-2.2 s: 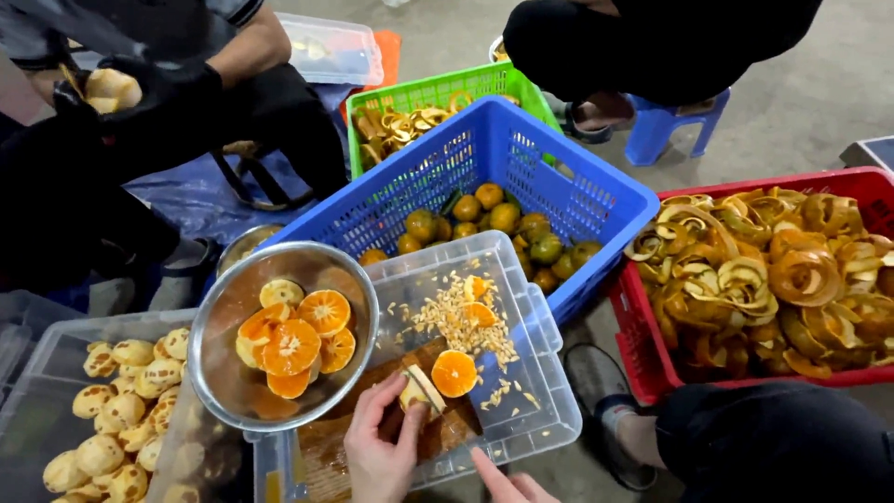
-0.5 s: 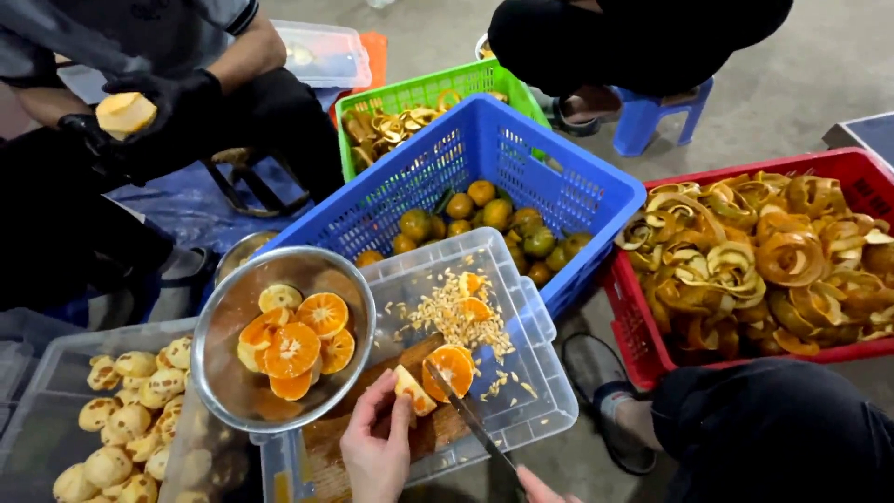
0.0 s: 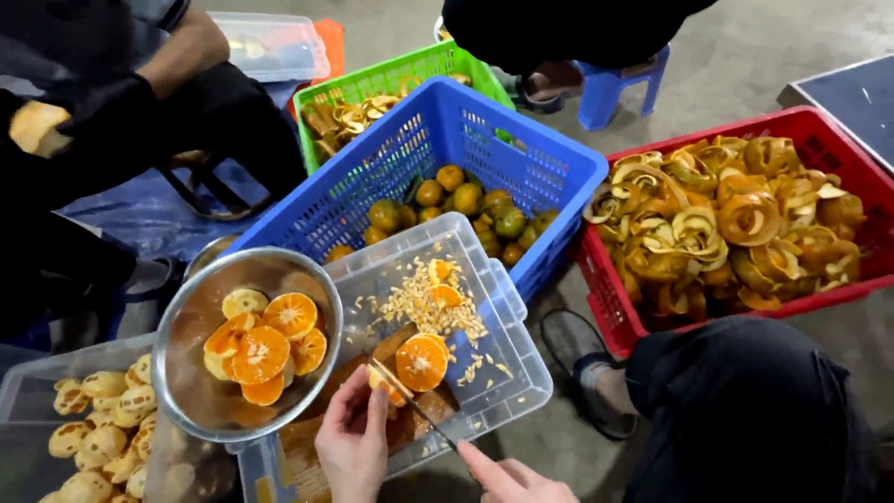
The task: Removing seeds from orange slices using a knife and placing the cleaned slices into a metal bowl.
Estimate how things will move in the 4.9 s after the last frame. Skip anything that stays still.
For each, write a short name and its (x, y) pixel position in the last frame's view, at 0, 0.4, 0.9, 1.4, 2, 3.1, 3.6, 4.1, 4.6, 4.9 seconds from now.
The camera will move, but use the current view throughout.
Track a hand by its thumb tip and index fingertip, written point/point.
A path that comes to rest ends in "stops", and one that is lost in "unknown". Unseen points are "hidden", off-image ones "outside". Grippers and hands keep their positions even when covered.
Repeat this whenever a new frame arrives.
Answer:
knife with dark blade and reddish handle: (430, 421) (443, 437) (432, 429) (438, 439) (412, 404) (432, 312) (442, 269) (454, 290) (467, 274) (458, 292)
peeled orange end slice: (381, 386) (385, 386) (384, 384) (385, 386) (386, 383) (375, 407) (372, 315) (360, 313) stops
left hand: (380, 389)/(364, 370) (381, 388)/(366, 370) (382, 388)/(368, 372) (377, 388)/(368, 375) (382, 390)/(375, 377) (366, 419)/(356, 403) (363, 321)/(356, 307) stops
right hand: (493, 502)/(459, 441) outside/(459, 446) outside/(450, 442) outside/(456, 448) (446, 466)/(421, 413) unknown

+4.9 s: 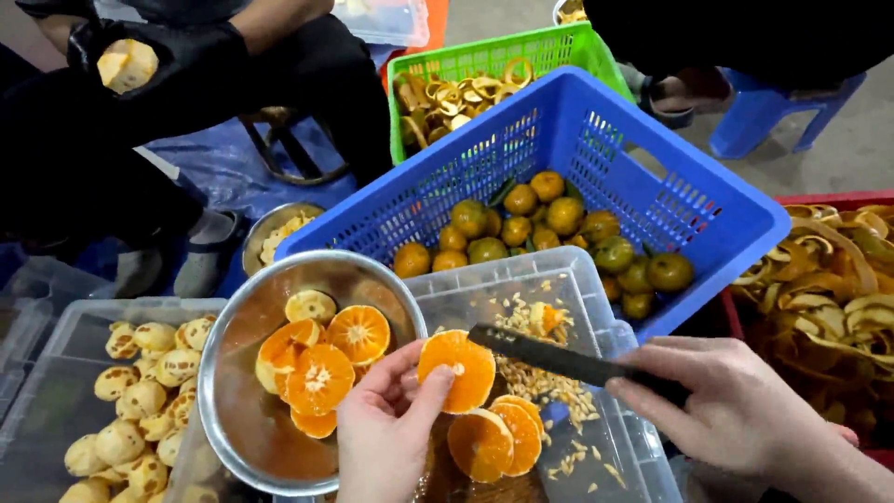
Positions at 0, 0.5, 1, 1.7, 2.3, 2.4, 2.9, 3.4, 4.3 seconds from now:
knife with dark blade and reddish handle: (580, 366) (579, 374) (578, 367) (600, 341) (582, 353) (583, 354) (579, 346) (592, 367) (580, 381)
peeled orange end slice: (457, 372) (463, 377) (460, 379) (320, 383) (282, 413) stops
round orange slice with seeds: (481, 444) (481, 444) (481, 444) (481, 444) (462, 436) (466, 424) (476, 379) (471, 370) (466, 370)
left hand: (448, 372)/(433, 345) (455, 378)/(439, 350) (452, 377)/(440, 351) (306, 377)/(310, 360) (482, 470)/(470, 388) (472, 441)/(473, 372) (475, 382)/(469, 355) (474, 368)/(455, 339) (469, 368)/(445, 340)
right hand: (613, 389)/(614, 381) (609, 389)/(614, 391) (612, 388)/(614, 387) (627, 362)/(618, 349) (608, 372)/(595, 350) (607, 373)/(595, 355) (592, 363)/(601, 371) (590, 376)/(598, 360) (578, 388)/(595, 375)

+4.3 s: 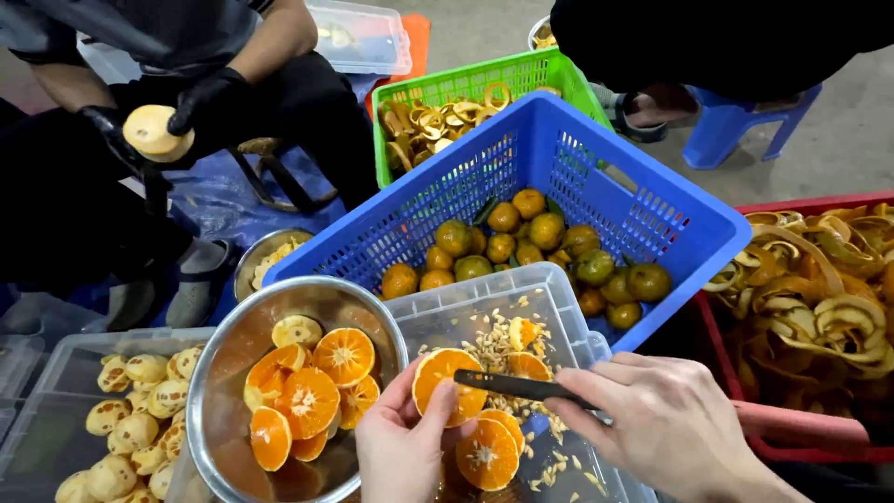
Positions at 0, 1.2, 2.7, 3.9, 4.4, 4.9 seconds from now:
knife with dark blade and reddish handle: (556, 393) (558, 382) (565, 373) (564, 378) (567, 386) (569, 377)
right hand: (555, 399)/(570, 386) (558, 389)/(573, 375) (565, 380)/(572, 369) (565, 388)/(576, 373) (568, 398)/(580, 383) (571, 386)/(579, 372)

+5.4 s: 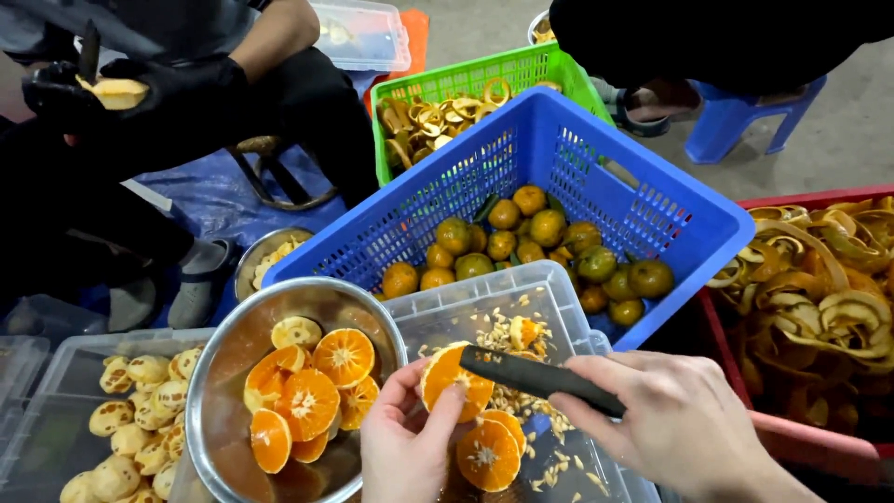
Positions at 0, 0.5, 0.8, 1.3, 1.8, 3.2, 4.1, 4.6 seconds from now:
left hand: (459, 384)/(443, 365) (460, 382)/(454, 375) (460, 384)/(451, 372) (447, 375)/(459, 369) (457, 379)/(453, 369) (461, 388)/(466, 378) (459, 393)/(469, 389) (462, 395)/(471, 390)
right hand: (563, 398)/(571, 380) (558, 401)/(572, 378) (558, 400)/(574, 380) (550, 414)/(566, 406) (552, 417)/(567, 403) (567, 391)/(577, 374) (561, 393)/(580, 384) (570, 393)/(582, 377)

